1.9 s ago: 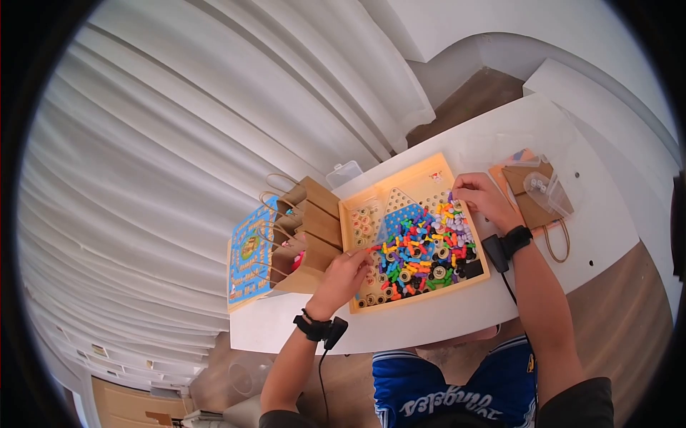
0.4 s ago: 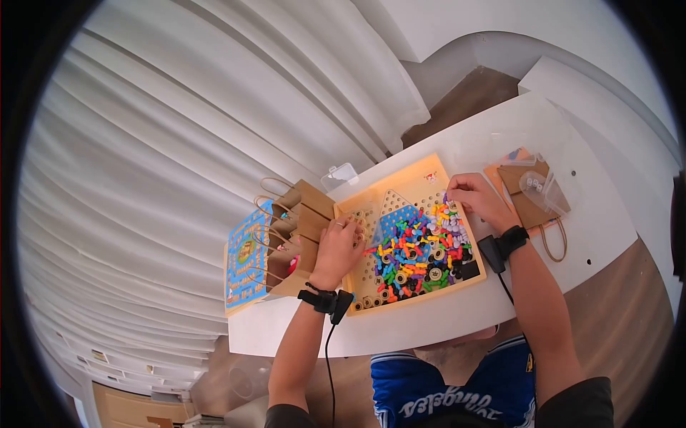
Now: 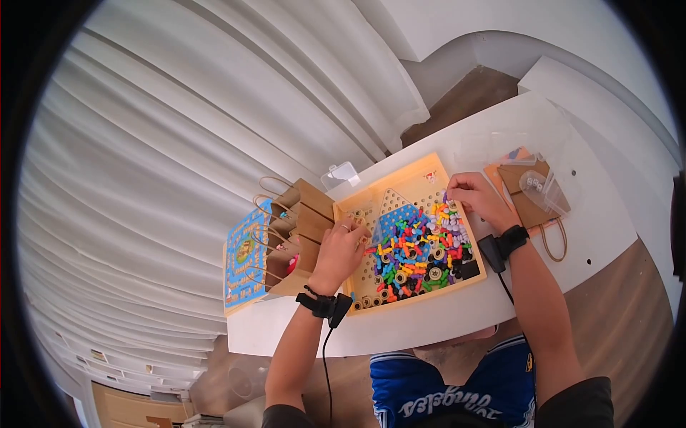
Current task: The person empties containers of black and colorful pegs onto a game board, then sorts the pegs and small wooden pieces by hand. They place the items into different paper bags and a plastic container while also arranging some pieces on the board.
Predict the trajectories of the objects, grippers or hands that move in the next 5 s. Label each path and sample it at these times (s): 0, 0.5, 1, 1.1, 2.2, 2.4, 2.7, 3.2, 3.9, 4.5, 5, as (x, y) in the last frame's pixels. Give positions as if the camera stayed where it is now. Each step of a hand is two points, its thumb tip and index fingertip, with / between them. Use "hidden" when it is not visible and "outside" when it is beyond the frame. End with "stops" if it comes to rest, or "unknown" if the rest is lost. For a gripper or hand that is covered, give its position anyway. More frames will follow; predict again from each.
clear plastic zip bag: (362, 215) (365, 218) (348, 227) (346, 229) (331, 236) stops
round wooden chess piece: (438, 254) (438, 254) (438, 254) (438, 254) hidden hidden hidden (423, 261) (435, 258) stops
left hand: (363, 244)/(366, 235) (361, 239)/(359, 244) (353, 256)/(346, 270) (352, 259)/(347, 271) (344, 261)/(338, 271) (342, 261)/(339, 272) (343, 262)/(339, 272) stops
right hand: (449, 194)/(451, 199) (450, 193)/(453, 198) (447, 215)/(442, 211) (436, 226)/(426, 220) (372, 288)/(366, 279) (374, 289)/(369, 280) (381, 276)/(374, 267) (414, 272)/(404, 264) (430, 265)/(421, 257) (423, 277)/(416, 265) (425, 271)/(419, 261)

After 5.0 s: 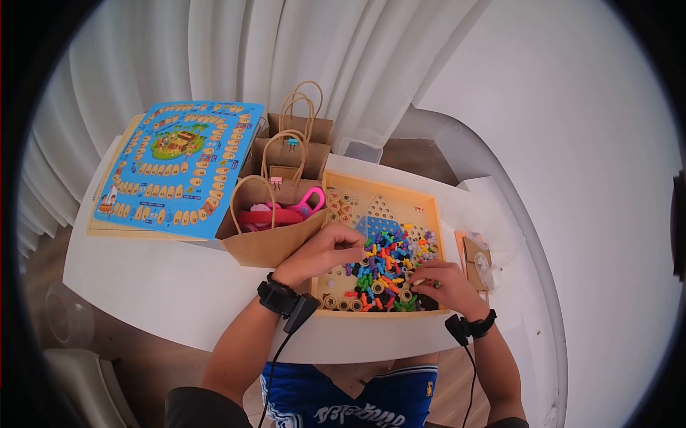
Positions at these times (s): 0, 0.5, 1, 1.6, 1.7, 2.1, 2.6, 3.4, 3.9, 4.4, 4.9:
round wooden chess piece: (405, 295) (410, 294) (410, 293) (409, 293) (411, 291) (408, 296) (406, 251) (362, 201) hidden hidden hidden
round wooden chess piece: (377, 288) (377, 288) (377, 288) (377, 288) (377, 288) (377, 288) (377, 288) (377, 288) (377, 288) (363, 283) (331, 300)
right hand: (416, 292)/(413, 281) (410, 301)/(406, 290) (410, 293)/(410, 286) (407, 303)/(406, 292) (409, 302)/(407, 291) (413, 304)/(405, 291) (407, 259)/(407, 247) (362, 209)/(362, 196) (388, 293)/(382, 281) (368, 285)/(361, 277) (331, 304)/(324, 299)

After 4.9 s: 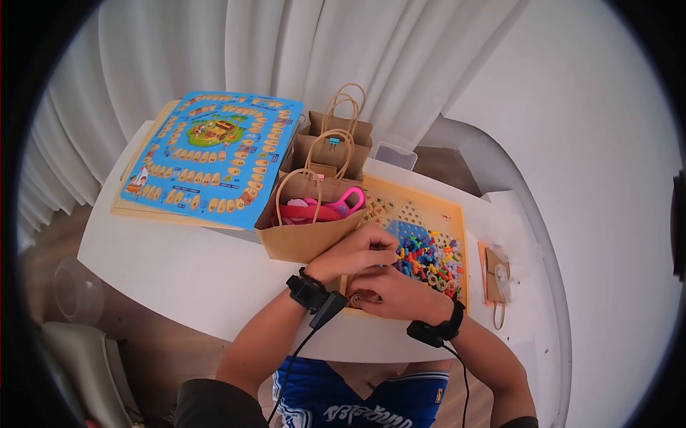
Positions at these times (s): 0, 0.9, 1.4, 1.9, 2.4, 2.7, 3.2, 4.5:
round wooden chess piece: hidden hidden (387, 272) (384, 283) (380, 276) (400, 251) (394, 222) hidden
right hand: (358, 303)/(352, 297) (378, 293)/(370, 283) (387, 279)/(381, 271) (383, 293)/(377, 282) (383, 292)/(378, 280) (397, 262)/(400, 249) (390, 223)/(395, 216) (432, 279)/(432, 269)

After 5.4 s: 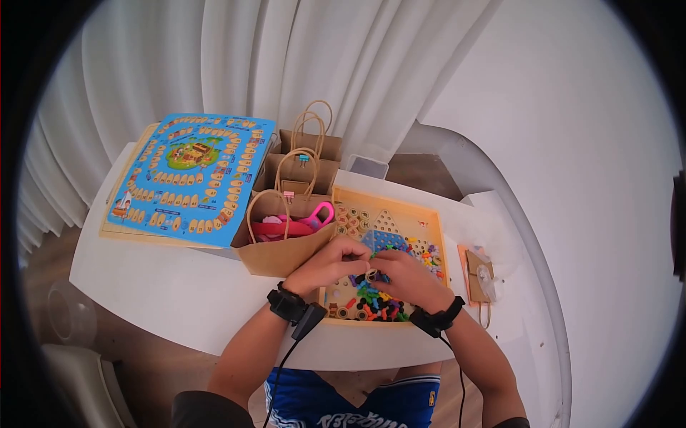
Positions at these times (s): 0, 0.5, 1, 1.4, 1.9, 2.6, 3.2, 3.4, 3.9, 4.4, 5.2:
right hand: (374, 286)/(369, 268) (375, 284)/(371, 273) (379, 272)/(374, 265) (375, 285)/(372, 273) (373, 281)/(371, 274) (385, 279)/(381, 271) (377, 279)/(369, 274) (375, 281)/(367, 276) (400, 275)/(394, 267) (404, 287)/(401, 280) (405, 294)/(402, 285)

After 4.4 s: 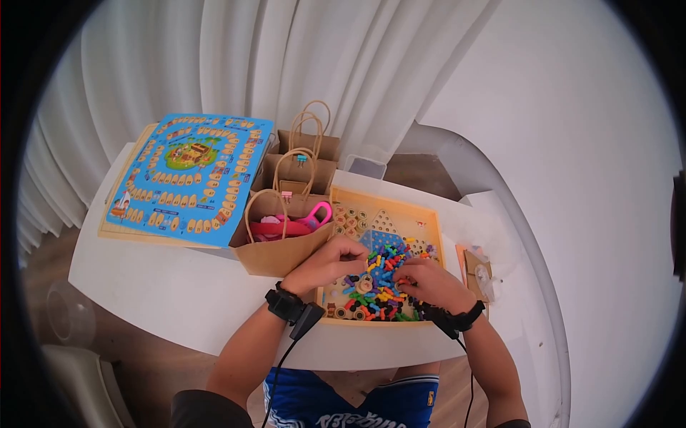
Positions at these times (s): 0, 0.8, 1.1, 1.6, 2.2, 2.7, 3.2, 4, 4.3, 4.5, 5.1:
round wooden chess piece: (363, 287) (363, 287) (363, 287) (363, 287) (363, 287) (363, 288) (367, 277) (366, 236) hidden hidden hidden
right hand: (402, 286)/(399, 280) (404, 294)/(400, 284) (403, 297)/(402, 287) (404, 294)/(404, 285) (399, 291)/(397, 278) (367, 296)/(358, 281) (372, 285)/(371, 274) (367, 239)/(370, 230) (421, 262)/(423, 253) (426, 295)/(421, 284) (420, 291)/(416, 282)

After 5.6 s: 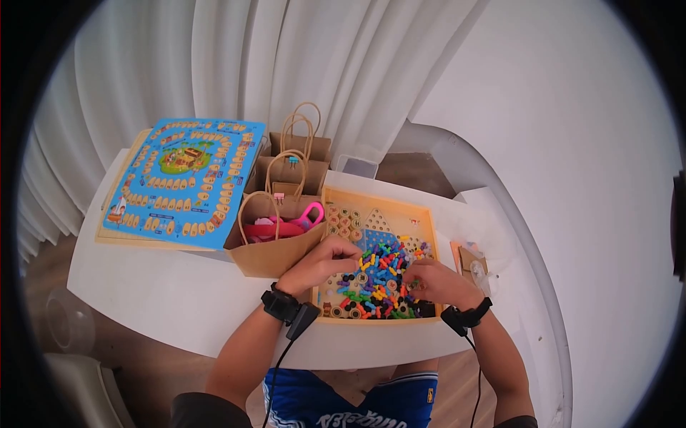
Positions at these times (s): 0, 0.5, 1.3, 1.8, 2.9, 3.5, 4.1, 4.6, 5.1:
right hand: (412, 293)/(409, 283) (413, 295)/(409, 285) (366, 287)/(361, 272) (361, 248)/(363, 234) (425, 286)/(421, 277) (400, 287)/(398, 278) (377, 234)/(380, 223) (339, 215)/(343, 207) (356, 217)/(355, 211)

